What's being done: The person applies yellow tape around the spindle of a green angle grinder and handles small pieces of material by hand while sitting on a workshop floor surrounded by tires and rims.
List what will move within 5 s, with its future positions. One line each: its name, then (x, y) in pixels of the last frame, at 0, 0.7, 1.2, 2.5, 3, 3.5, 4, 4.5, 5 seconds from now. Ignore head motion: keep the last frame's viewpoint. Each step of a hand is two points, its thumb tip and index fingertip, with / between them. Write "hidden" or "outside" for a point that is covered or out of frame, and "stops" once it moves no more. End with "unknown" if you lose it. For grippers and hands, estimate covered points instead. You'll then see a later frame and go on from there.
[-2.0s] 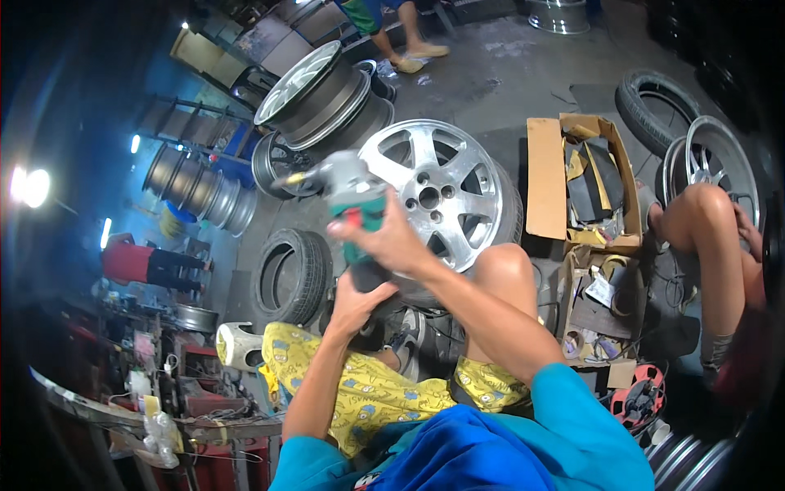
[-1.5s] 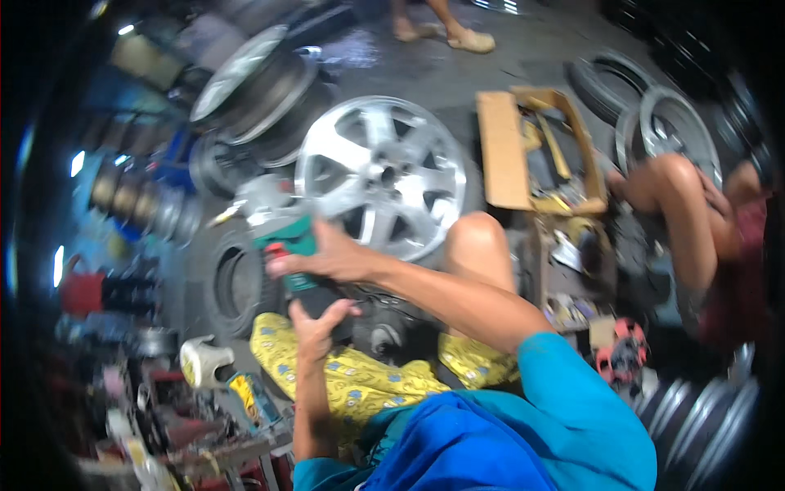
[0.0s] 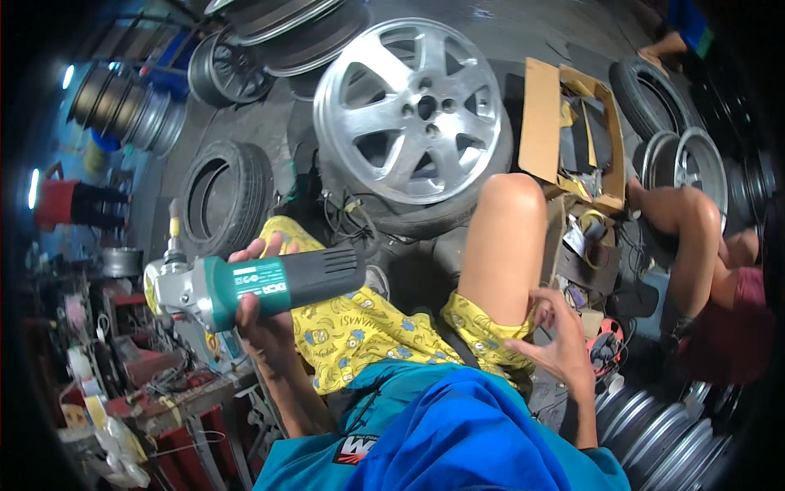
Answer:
green angle grinder: (251, 288) (294, 288) (425, 241) (418, 316) (398, 347) (383, 344) (371, 354) stops
strip of yellow tape: (174, 227) (226, 214) (373, 156) (392, 243) (344, 306) (338, 319) stops
small worn sandpaper roll: (174, 209) (221, 199) (362, 145) (388, 220) (341, 286) (332, 301) stops
left hand: (246, 301)/(242, 248) (317, 301)/(299, 248) (420, 300)/(401, 237) (326, 284)/(328, 282) (296, 267)/(314, 265) (315, 290)/(338, 289) (337, 299)/(342, 298) (338, 302)/(339, 306) (335, 303)/(339, 295)
right hand: (509, 344)/(531, 306) (553, 188)/(555, 176) (447, 288)/(449, 239) (429, 322)/(414, 288) (423, 361)/(399, 322) (394, 352)/(383, 310) (355, 330)/(356, 317) stops

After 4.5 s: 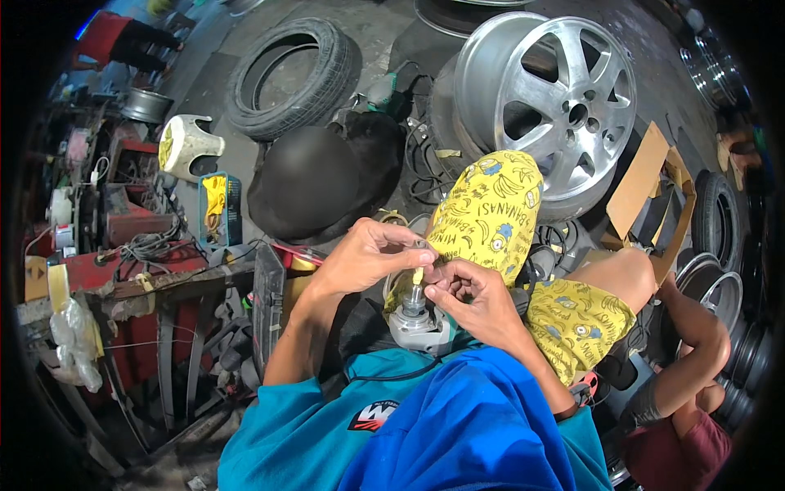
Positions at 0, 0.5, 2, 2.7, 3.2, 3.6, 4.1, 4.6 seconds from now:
green angle grinder: (442, 327) (445, 327) (441, 333) (443, 331) (449, 327) (451, 325) (464, 320) (467, 322)
strip of yellow tape: (418, 276) (418, 276) (416, 281) (420, 282) (424, 284) (439, 286) (454, 285) (466, 298)
left hand: (434, 260)/(427, 262) (427, 258)/(429, 249) (423, 269)/(402, 268) (426, 263)/(414, 263) (426, 268)/(430, 266) (440, 262)/(426, 255) (445, 264)/(425, 265) (453, 264)/(445, 266)
right hand: (427, 293)/(431, 285) (428, 289)/(428, 280) (418, 296)/(429, 289) (443, 287)/(450, 282) (435, 288)/(441, 294) (460, 292)/(465, 300) (485, 293)/(492, 302) (516, 297)/(529, 280)

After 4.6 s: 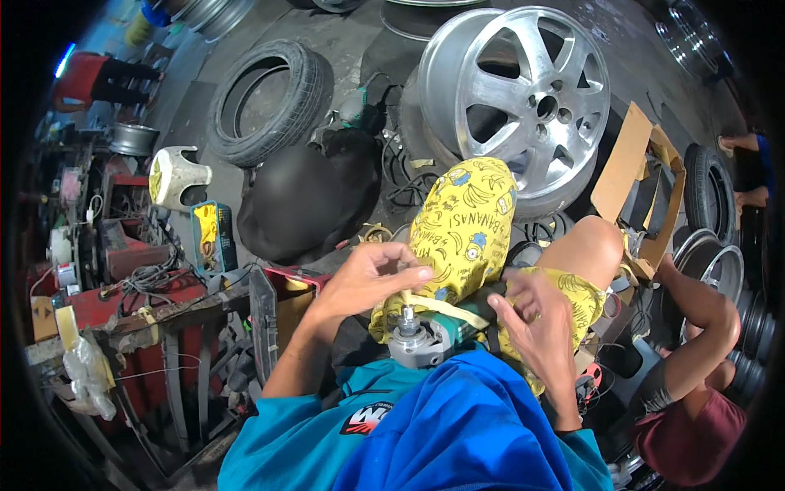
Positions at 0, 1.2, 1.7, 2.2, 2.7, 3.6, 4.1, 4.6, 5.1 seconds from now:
green angle grinder: (446, 331) hidden (465, 316) (441, 337) (411, 351) (453, 328) stops
strip of yellow tape: (444, 308) (420, 307) (419, 303) (418, 299) (495, 300) (505, 218) (442, 116) (292, 230) (250, 313)
small worn sandpaper roll: hidden hidden hidden (402, 277) (401, 276) (401, 272) (360, 246) hidden hidden
left hand: (427, 277)/(421, 279) (392, 284)/(398, 277) (411, 262)/(395, 269) (395, 270)/(413, 271) (428, 283)/(413, 279) (409, 281)/(408, 279) (368, 242)/(362, 240) (298, 262)/(307, 241) (249, 320)/(255, 309)
right hand: (493, 303)/(506, 285) (409, 327)/(433, 329) (407, 355)/(422, 349) (436, 298)/(449, 278) (409, 332)/(424, 331) (516, 238)/(525, 237) (451, 112)/(461, 118) (295, 232)/(306, 231) (261, 307)/(270, 304)

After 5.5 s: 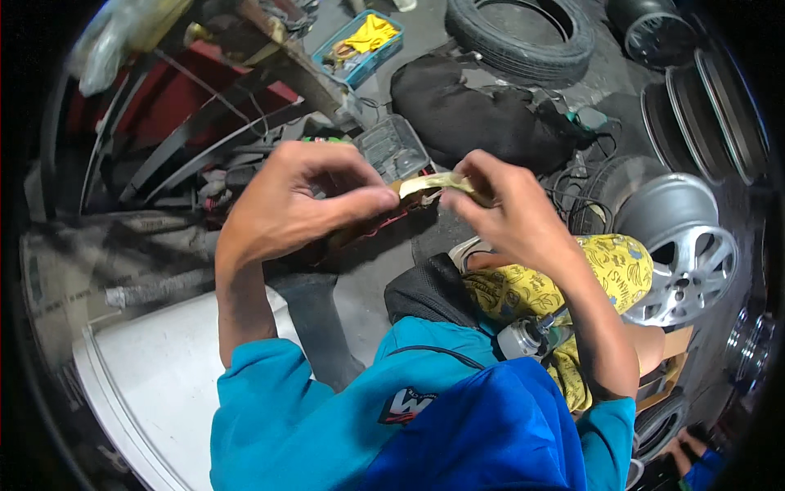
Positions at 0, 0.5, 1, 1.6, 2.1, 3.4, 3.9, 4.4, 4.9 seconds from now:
strip of yellow tape: (432, 183) hidden hidden hidden hidden (700, 268) (641, 195) (404, 157) (383, 157)
left hand: (384, 200)/(375, 195) (325, 482)/(385, 425) (372, 455)/(402, 381) (373, 414)/(380, 327) (338, 406)/(364, 316) unknown
right hand: (451, 199)/(464, 183) (424, 291)/(409, 261) (490, 299)/(489, 251) (483, 302)/(482, 259) (484, 293)/(485, 255) (692, 301)/(695, 290) (662, 217)/(650, 214) (432, 161)/(434, 163) (402, 150)/(415, 145)

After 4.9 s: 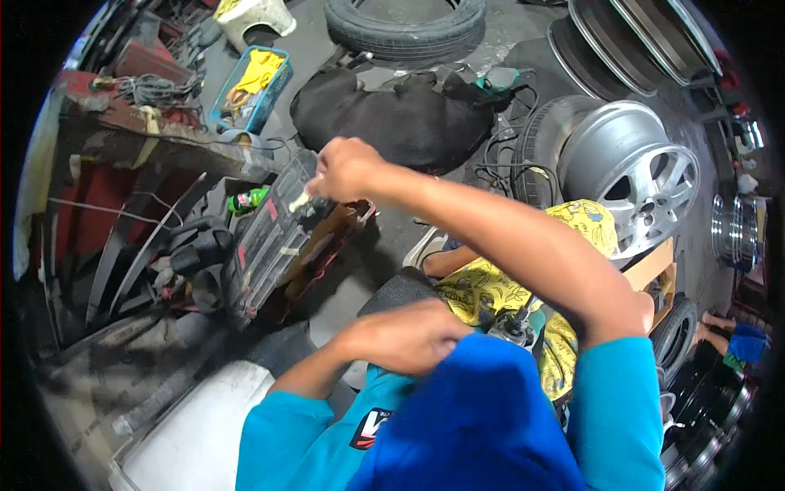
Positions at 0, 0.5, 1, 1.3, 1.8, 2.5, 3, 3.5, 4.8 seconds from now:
green angle grinder: (525, 324) (525, 324) (525, 324) (525, 324) (525, 324) (528, 327) (528, 327) (526, 328) (508, 320)
strip of yellow tape: (302, 199) (333, 188) (336, 188) (336, 188) hidden hidden hidden hidden hidden
left hand: (449, 366)/(462, 356) (429, 195)/(426, 192) (395, 187)/(397, 182) (388, 189)/(388, 181) (457, 150)/(447, 152) (512, 298)/(509, 282) (514, 287)/(492, 286) (532, 240)/(481, 265) (556, 181)/(525, 171)
right hand: (316, 189)/(328, 177) (342, 168)/(354, 128) (667, 254)/(662, 250) (654, 341)/(649, 337) (512, 387)/(513, 388) (532, 344)/(547, 341) (534, 364)/(544, 362) (542, 331)/(548, 338) (535, 336)/(537, 338)

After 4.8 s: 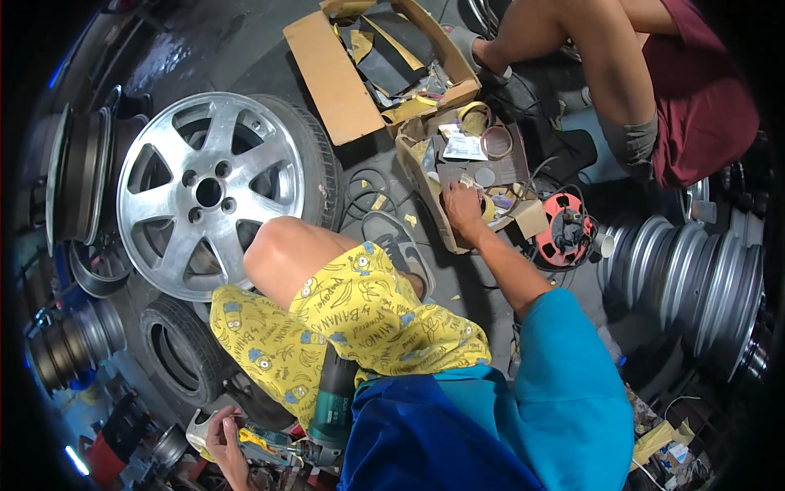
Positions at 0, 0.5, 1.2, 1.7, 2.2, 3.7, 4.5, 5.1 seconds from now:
red sandpaper piece: hidden (482, 190) (293, 305) (235, 356) (226, 354) (228, 364) (235, 390) (258, 398)
left hand: (221, 414)/(231, 409) (205, 395)/(213, 393) (264, 332)/(266, 307) (224, 383)/(235, 375) (239, 374)/(227, 348) (226, 373)/(224, 361) (226, 401)/(223, 394) (239, 423)/(234, 417)
right hand: (451, 201)/(454, 196) (485, 188)/(483, 196) (315, 291)/(310, 286) (252, 352)/(251, 344) (239, 362)/(233, 354) (237, 371)/(226, 352) (236, 382)/(226, 361) (257, 404)/(255, 393)

